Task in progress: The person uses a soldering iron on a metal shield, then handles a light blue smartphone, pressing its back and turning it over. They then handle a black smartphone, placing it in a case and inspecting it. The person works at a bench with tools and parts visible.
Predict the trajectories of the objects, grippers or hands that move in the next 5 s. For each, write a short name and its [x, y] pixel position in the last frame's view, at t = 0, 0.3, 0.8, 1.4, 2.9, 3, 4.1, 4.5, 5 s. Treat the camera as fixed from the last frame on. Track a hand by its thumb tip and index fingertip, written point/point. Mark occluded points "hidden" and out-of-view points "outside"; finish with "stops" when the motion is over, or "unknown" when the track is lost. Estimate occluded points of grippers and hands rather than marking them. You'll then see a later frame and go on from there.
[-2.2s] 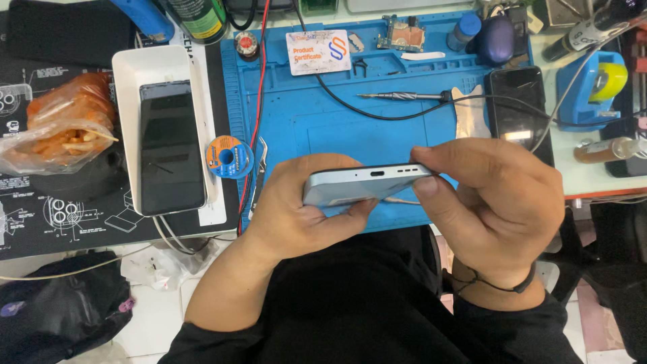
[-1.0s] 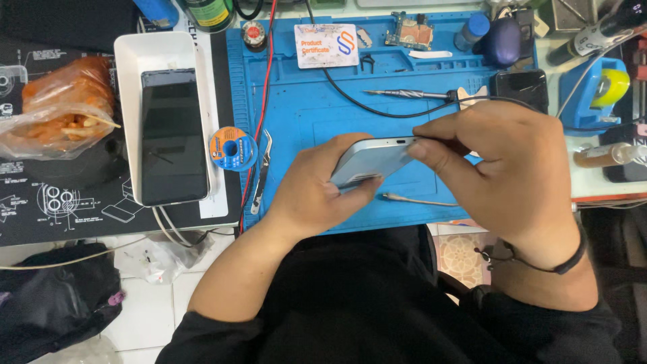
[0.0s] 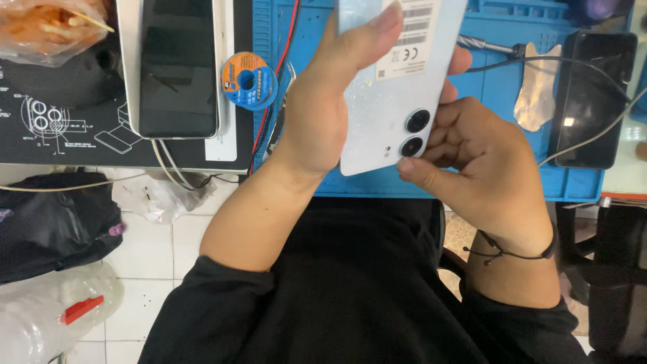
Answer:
light blue smartphone: [396, 71] [404, 80] [397, 75] [349, 54] [377, 48] [380, 45] [375, 103] [303, 46] [340, 75]
left hand: [374, 34]/[432, 30] [387, 56]/[426, 33] [374, 53]/[428, 40] [245, 52]/[384, 39] [328, 133]/[380, 77] [330, 133]/[383, 77] [365, 106]/[395, 92] [275, 34]/[301, 8] [333, 81]/[347, 44]
right hand: [404, 164]/[419, 130] [377, 172]/[418, 121] [390, 172]/[418, 136] [363, 171]/[402, 90] [336, 44]/outside [340, 40]/outside [444, 33]/outside [399, 139]/[389, 128] [404, 123]/[419, 77]

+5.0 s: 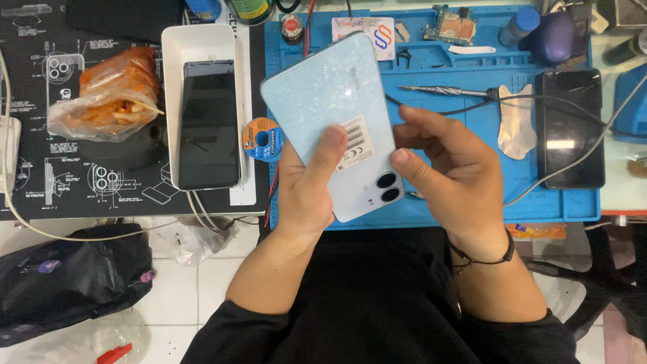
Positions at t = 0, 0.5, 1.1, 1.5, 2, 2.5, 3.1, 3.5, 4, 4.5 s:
light blue smartphone: [339, 126] [356, 141] [365, 164] [380, 150] [369, 108] [375, 128] [376, 123] [375, 124] [375, 124] [373, 117]
left hand: [332, 132]/[343, 102] [358, 153]/[368, 133] [355, 167]/[375, 152] [369, 171]/[354, 124] [363, 148]/[364, 116] [373, 159]/[365, 135] [372, 155]/[365, 129] [372, 154]/[364, 132] [371, 152]/[364, 130] [362, 145]/[372, 125]
right hand: [397, 161]/[406, 122] [403, 108]/[398, 109] [453, 107]/[410, 129] [393, 165]/[406, 131] [432, 167]/[445, 124] [408, 175]/[420, 136] [404, 169]/[416, 137] [405, 170]/[416, 138] [403, 175]/[415, 134] [348, 189]/[416, 115]

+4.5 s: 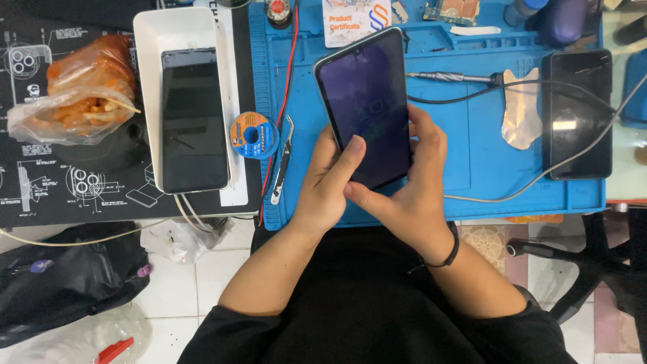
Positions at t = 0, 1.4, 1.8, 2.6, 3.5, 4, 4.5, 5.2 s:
light blue smartphone: [368, 109] [352, 114] [304, 140] [531, 154] [458, 126] [378, 133] [354, 140] [361, 154]
black phone case: hidden hidden [400, 133] [393, 133] [399, 91] [374, 127] [356, 136] [365, 153]
left hand: [357, 141]/[367, 117] [349, 141]/[354, 122] [320, 174]/[288, 122] [439, 171]/[433, 131] [406, 108]/[398, 65] [375, 138]/[342, 77] [313, 122]/[287, 82] [316, 134]/[305, 90]
right hand: [343, 185]/[414, 106] outside [432, 172]/[434, 166] [585, 226]/[483, 140] [454, 186]/[440, 127] [370, 204]/[414, 113] [354, 212]/[406, 119] [441, 208]/[424, 192]

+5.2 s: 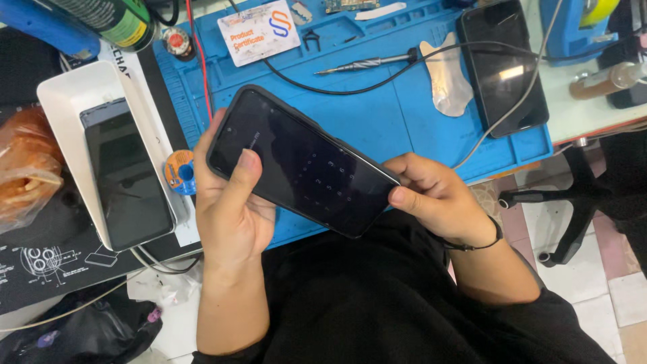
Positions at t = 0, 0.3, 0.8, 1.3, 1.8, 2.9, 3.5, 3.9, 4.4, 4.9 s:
light blue smartphone: [301, 162] [301, 158] [295, 155] [248, 144] [259, 135] [300, 159] [361, 188] outside outside outside
black phone case: [301, 162] [301, 158] [295, 155] [248, 144] [259, 135] [300, 159] [363, 189] outside outside outside
grey charging cable: [478, 145] [478, 145] [478, 145] [499, 139] [492, 154] [491, 148] [608, 170] outside outside outside
left hand: [246, 157]/[226, 115] [243, 158]/[229, 127] [307, 193]/[276, 143] [270, 174]/[218, 116] [266, 169]/[219, 114] [312, 202]/[291, 149] [385, 273]/[395, 216] [387, 228]/[391, 184] [369, 189]/[372, 165] [338, 170]/[345, 152]
right hand: [395, 194]/[378, 181] [387, 197]/[376, 166] [364, 220]/[358, 166] [405, 183]/[400, 171] [415, 208]/[397, 192] [397, 223]/[389, 172] [380, 276]/[466, 141] outside outside outside

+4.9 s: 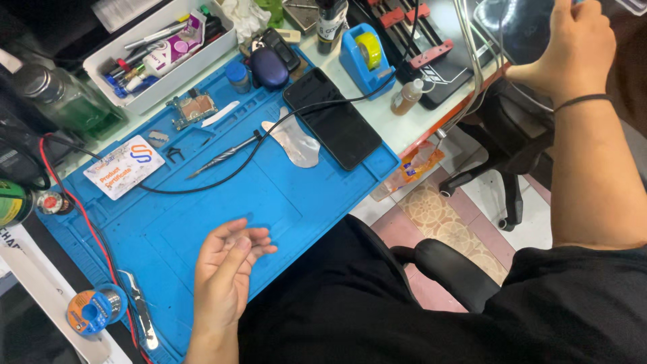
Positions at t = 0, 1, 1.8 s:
light blue smartphone: [526, 25] [461, 1] [462, 10]
black phone case: [526, 25] [461, 1] [462, 10]
grey charging cable: [528, 98] [503, 97] [503, 105]
right hand: [514, 73]/[563, 9] [460, 46]/outside [492, 25]/[482, 32]

